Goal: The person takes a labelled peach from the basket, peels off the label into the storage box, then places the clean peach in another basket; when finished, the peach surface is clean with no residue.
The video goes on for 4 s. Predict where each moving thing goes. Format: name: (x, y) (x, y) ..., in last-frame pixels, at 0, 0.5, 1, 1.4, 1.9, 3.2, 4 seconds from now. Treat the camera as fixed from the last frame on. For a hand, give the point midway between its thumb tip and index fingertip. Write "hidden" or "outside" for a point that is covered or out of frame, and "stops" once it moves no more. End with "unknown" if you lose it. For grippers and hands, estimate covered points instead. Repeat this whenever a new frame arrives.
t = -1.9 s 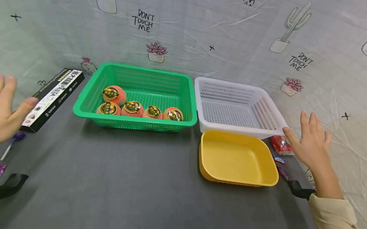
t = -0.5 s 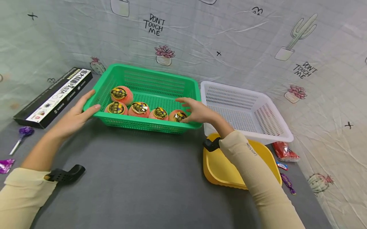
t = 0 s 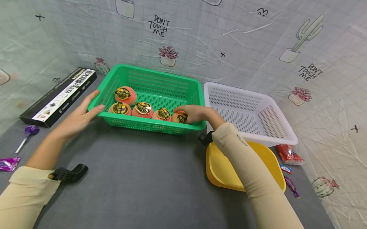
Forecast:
yellow-pink peach: (181, 118) (181, 118) (188, 108) (182, 142) (173, 170) stops
black and gold label: (182, 118) (182, 118) (194, 106) (189, 140) (177, 167) (176, 174) (192, 168)
left hand: (98, 97) (98, 96) (98, 96) (94, 90) (148, 161) (170, 169) (169, 169)
right hand: (177, 118) (176, 118) (185, 106) (178, 140) (169, 167) (185, 180) (198, 179)

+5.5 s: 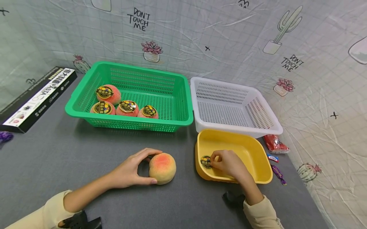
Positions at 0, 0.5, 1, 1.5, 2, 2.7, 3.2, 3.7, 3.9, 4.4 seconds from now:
yellow-pink peach: (162, 168) (162, 169) (162, 169) (165, 171) (212, 122) (207, 114) (206, 116) stops
left hand: (158, 168) (156, 157) (161, 128) (162, 123) (162, 123) (162, 124) (162, 124) (154, 116) (117, 89) (79, 91)
right hand: (210, 163) (186, 156) (158, 168) (160, 170) (210, 120) (205, 114) (204, 116) (204, 106) (202, 94) (162, 102)

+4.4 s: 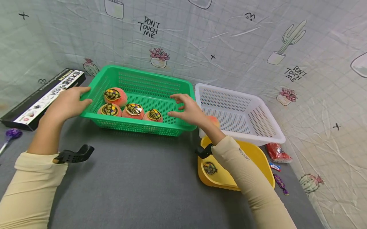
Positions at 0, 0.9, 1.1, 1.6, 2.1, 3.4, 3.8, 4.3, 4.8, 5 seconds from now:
speckled pink peach: (153, 117) (153, 117) (154, 117) (169, 105) (175, 158) (176, 180) stops
black and gold label: (154, 114) (155, 115) (155, 114) (173, 101) (180, 155) (177, 175) (177, 177) (176, 177) (197, 161) (218, 159)
left hand: (89, 92) (89, 93) (89, 93) (89, 92) (134, 103) (172, 177) (171, 180) stops
right hand: (168, 106) (152, 116) (152, 116) (168, 104) (173, 157) (184, 185) (184, 189) (183, 187) (204, 173) (225, 168)

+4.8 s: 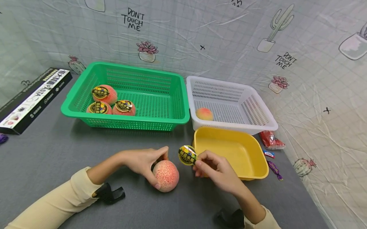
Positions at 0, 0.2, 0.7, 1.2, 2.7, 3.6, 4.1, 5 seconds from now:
speckled pink peach: (165, 176) (165, 176) (166, 176) (166, 176) (165, 177) (226, 107) (221, 116) (219, 118)
black and gold label: (188, 155) (210, 151) (220, 163) stops
left hand: (161, 175) (161, 175) (161, 175) (161, 175) (147, 120) stops
right hand: (196, 166) (218, 159) (228, 166) (230, 165) (160, 180) (223, 108) (220, 116) (219, 117)

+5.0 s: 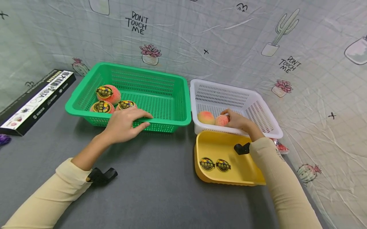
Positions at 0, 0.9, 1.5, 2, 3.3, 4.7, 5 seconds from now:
speckled red-pink peach: (126, 106) (126, 106) (126, 106) (124, 110) (163, 114) (171, 174) (171, 174)
black and gold label: (126, 105) (126, 105) (126, 105) (126, 106) (169, 109) (174, 171) (174, 171)
left hand: (149, 122) (92, 89) (76, 94) (77, 95) (77, 94) (159, 150) (164, 166)
right hand: (221, 121) (213, 94) (139, 104) (125, 107) (161, 113) (171, 174) (178, 175)

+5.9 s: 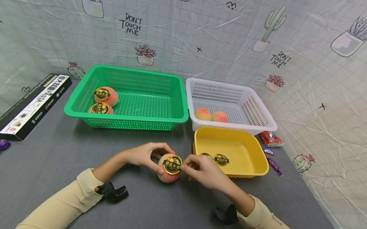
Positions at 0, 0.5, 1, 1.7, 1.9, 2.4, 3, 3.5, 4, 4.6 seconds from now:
speckled red-pink peach: (169, 168) (169, 168) (169, 167) (169, 167) (169, 167) (168, 167) (168, 171) (199, 133) (237, 110) (236, 119)
black and gold label: (173, 165) (209, 142) (206, 147) stops
left hand: (168, 164) (167, 163) (167, 163) (167, 164) (167, 159) (151, 125) (147, 121) stops
right hand: (181, 170) (214, 150) (213, 149) (211, 144) (202, 143) (170, 160) (163, 173) (194, 136) (235, 109) (233, 119)

